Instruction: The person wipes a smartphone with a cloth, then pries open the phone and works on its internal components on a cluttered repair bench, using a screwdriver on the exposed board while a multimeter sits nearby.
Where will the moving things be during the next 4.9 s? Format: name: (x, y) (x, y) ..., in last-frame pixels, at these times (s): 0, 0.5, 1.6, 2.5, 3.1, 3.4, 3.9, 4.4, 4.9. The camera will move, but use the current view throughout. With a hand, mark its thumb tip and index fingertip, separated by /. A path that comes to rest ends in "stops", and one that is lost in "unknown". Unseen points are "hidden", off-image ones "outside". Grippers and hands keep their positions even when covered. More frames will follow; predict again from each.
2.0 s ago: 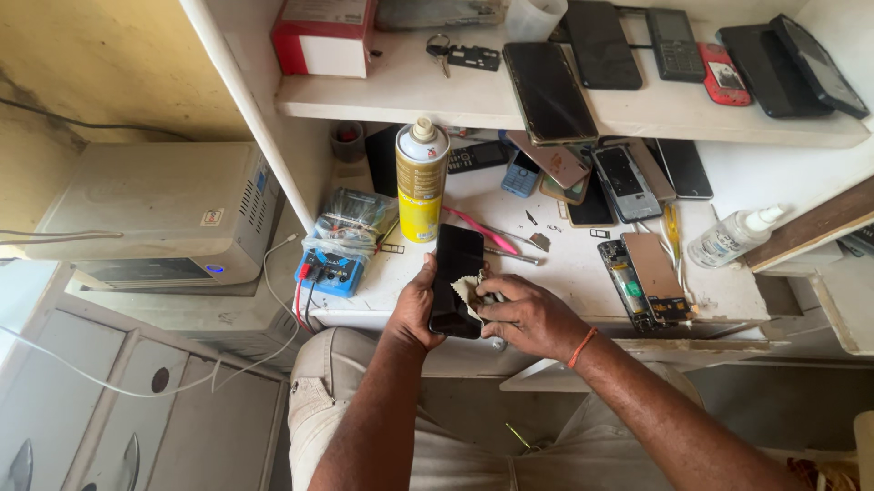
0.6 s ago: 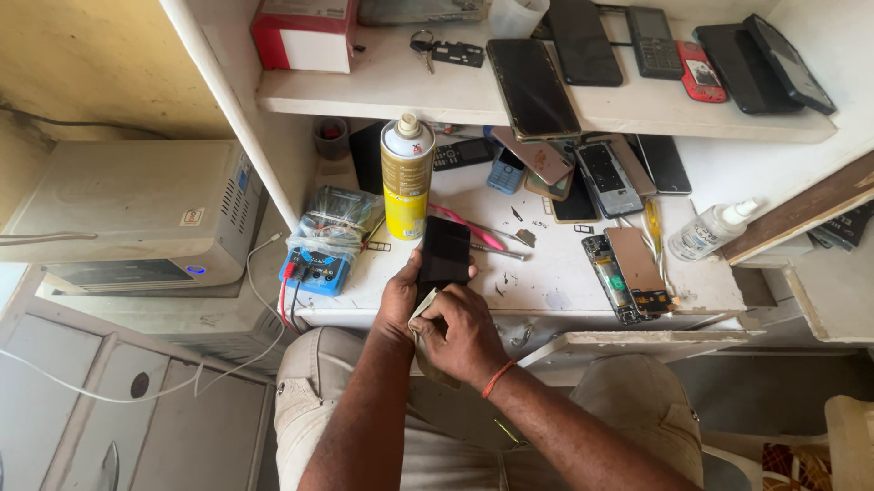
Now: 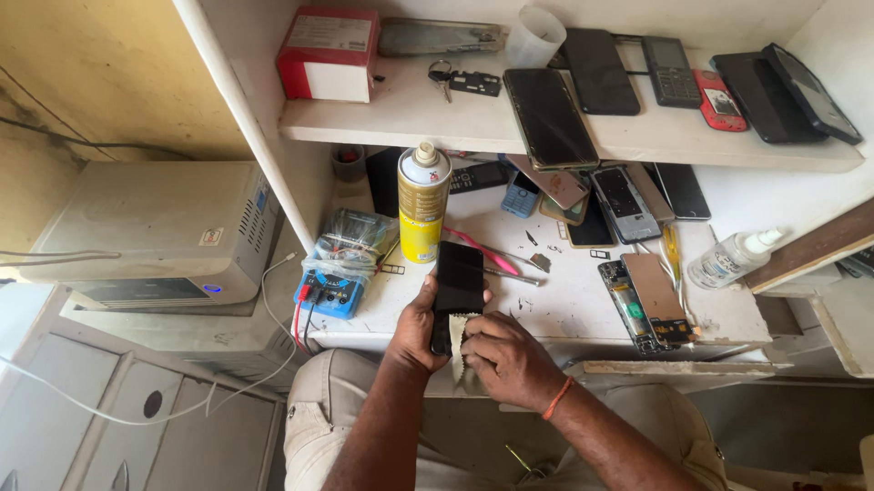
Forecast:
beige wiping cloth: (462, 346) (441, 350) (461, 320) (451, 367) (514, 368) (489, 351) (486, 273) (523, 282) (558, 290)
left hand: (427, 274)/(458, 262) (425, 272)/(454, 256) (428, 274)/(450, 255) (426, 272)/(460, 258) (424, 269)/(470, 265) (428, 271)/(473, 270) (443, 277)/(471, 283) (419, 273)/(465, 268) (446, 278)/(467, 281)
right hand: (470, 360)/(469, 355) (435, 344)/(451, 346) (484, 294)/(489, 300) (458, 352)/(452, 349) (532, 327)/(536, 349) (482, 355)/(486, 344) (488, 243)/(490, 231) (438, 379)/(430, 334) (571, 275)/(578, 253)

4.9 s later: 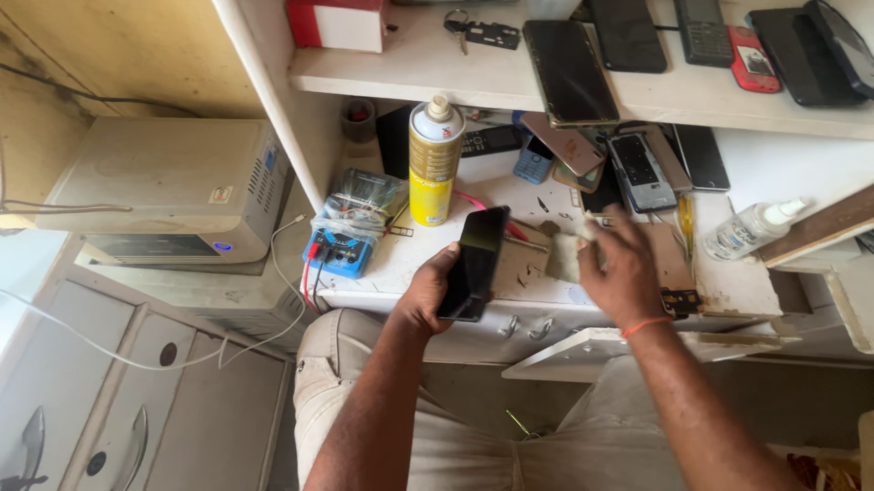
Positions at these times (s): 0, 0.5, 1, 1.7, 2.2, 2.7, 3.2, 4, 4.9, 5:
black smartphone: (474, 265) (449, 263) (493, 254) (485, 266) (486, 271) (490, 280) (488, 280) (488, 272) stops
black phone back cover: hidden hidden (493, 254) (485, 270) (486, 273) (490, 281) (488, 282) (485, 273) stops
beige wiping cloth: (568, 256) (589, 253) stops
left hand: (455, 243)/(475, 247) (456, 264)/(476, 263) (421, 242)/(445, 241) (447, 282)/(432, 268) (448, 282)/(428, 271) (448, 283)/(432, 272) (449, 281)/(435, 271) (455, 278)/(442, 267) stops
right hand: (582, 243)/(590, 220) (481, 249)/(498, 212) (524, 245)/(532, 241) (516, 275)/(531, 255) (518, 279)/(552, 262) (524, 287)/(556, 279) (527, 287)/(554, 281) (493, 282)/(517, 271) (495, 271)/(503, 263) (495, 272)/(506, 263)

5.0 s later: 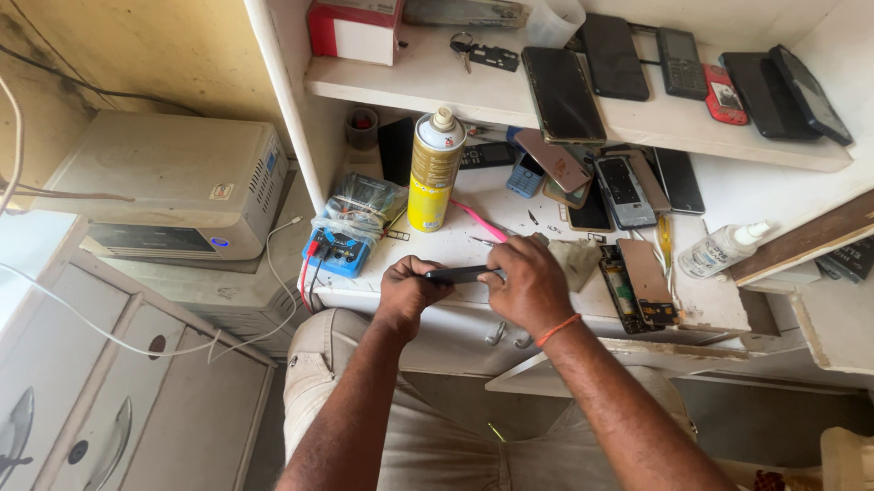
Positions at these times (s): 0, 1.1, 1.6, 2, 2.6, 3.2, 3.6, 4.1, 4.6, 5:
left hand: (446, 283)/(436, 271) (438, 286)/(427, 269) (439, 284)/(429, 268) (440, 283)/(428, 267) (437, 280)/(427, 266) (439, 282)/(424, 267) (439, 280)/(426, 264) (437, 275)/(426, 265) (435, 266)/(426, 262) (438, 262)/(429, 260)
right hand: (485, 278)/(497, 269) (484, 273)/(490, 267) (457, 278)/(477, 268) (460, 275)/(469, 268) (443, 276)/(461, 267) (441, 277)/(445, 267) (446, 277)/(444, 265) (448, 280)/(444, 262) (442, 279)/(432, 262) (438, 275)/(431, 260)

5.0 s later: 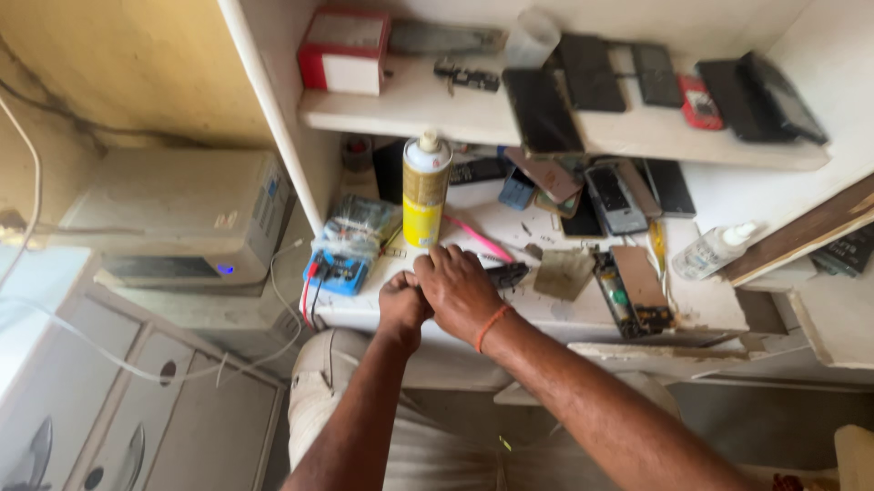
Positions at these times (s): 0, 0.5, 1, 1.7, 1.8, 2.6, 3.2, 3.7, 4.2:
black smartphone: (474, 278) (463, 250) (492, 252) (499, 253) (496, 254) (482, 277) (493, 285) (469, 285) (463, 279)
black phone back cover: (474, 281) (466, 257) (493, 257) (498, 260) (496, 258) (482, 281) (493, 289) (469, 289) (463, 285)
left hand: (436, 276)/(427, 275) (461, 257)/(444, 227) (487, 253)/(476, 240) (494, 260)/(481, 243) (493, 272)/(480, 254) (445, 290)/(475, 258) (453, 299)/(483, 269) (438, 297)/(423, 281) (436, 292)/(423, 285)
right hand: (435, 289)/(428, 275) (470, 253)/(492, 236) (497, 246)/(522, 237) (500, 253)/(529, 233) (497, 255)/(526, 232) (490, 278)/(524, 277) (493, 286)/(527, 281) (497, 293)/(525, 275) (484, 297)/(495, 273)

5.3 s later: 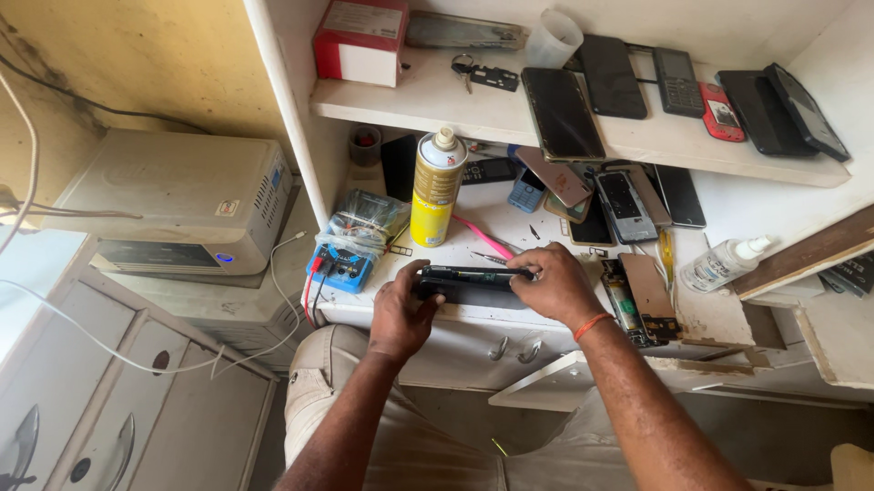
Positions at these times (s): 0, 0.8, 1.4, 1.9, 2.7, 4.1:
black smartphone: (475, 276) (479, 284) (496, 267) (520, 255) (526, 256) (468, 300)
black phone back cover: (472, 293) (477, 307) (479, 308) (477, 311) (493, 293) (521, 271)
left hand: (440, 299)/(425, 263) (438, 310)/(421, 293) (426, 316)/(426, 302) (445, 345)/(438, 303) (490, 321)/(489, 297) (420, 308)/(420, 273)
right hand: (514, 281)/(511, 266) (510, 282)/(512, 269) (531, 269)/(534, 259) (555, 276)/(557, 268) (556, 275)/(558, 270) (483, 327)/(504, 290)

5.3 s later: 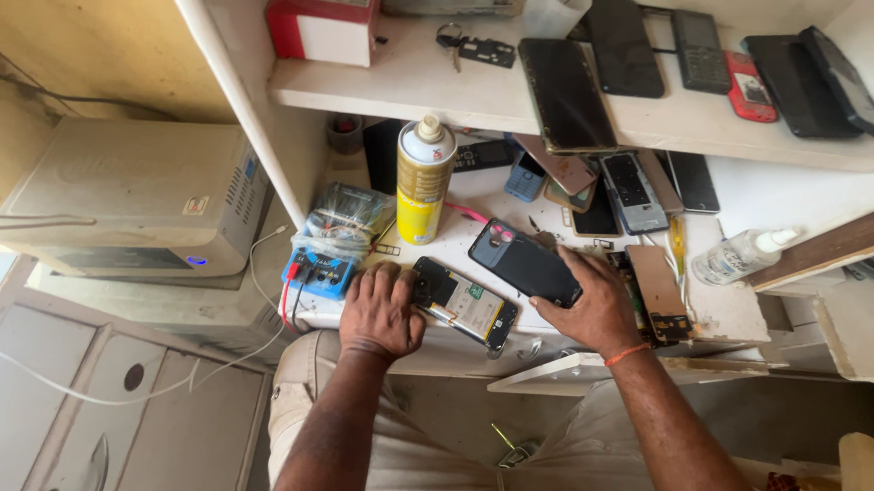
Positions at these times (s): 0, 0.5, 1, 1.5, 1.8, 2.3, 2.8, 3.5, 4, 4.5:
black smartphone: (462, 303) (462, 303) (462, 303) (462, 303) (462, 303) (462, 303) (462, 303) (462, 303) (475, 293) (489, 280)
black phone back cover: (526, 263) (526, 274) (559, 261) (587, 258) (593, 251) (597, 251) (590, 260) (582, 258) stops
thin silver screwdriver: hidden hidden (515, 243) (515, 243) (515, 243) (515, 243) (515, 243) (528, 244) (512, 271) (528, 268)
left hand: (415, 310)/(408, 268) (412, 311)/(407, 269) (409, 312)/(406, 268) (408, 313)/(405, 269) (409, 313)/(406, 269) (408, 312)/(405, 268) (414, 310)/(407, 268) (429, 308)/(406, 274) (438, 317)/(412, 281) (432, 316)/(431, 265)
right hand: (539, 298)/(561, 248) (562, 285)/(567, 281) (601, 275)/(602, 275) (627, 274)/(629, 277) (625, 274)/(627, 273) (627, 275)/(633, 274) (609, 265)/(613, 256) (546, 255)/(547, 253) (537, 294)/(532, 283) (534, 273)/(533, 261)

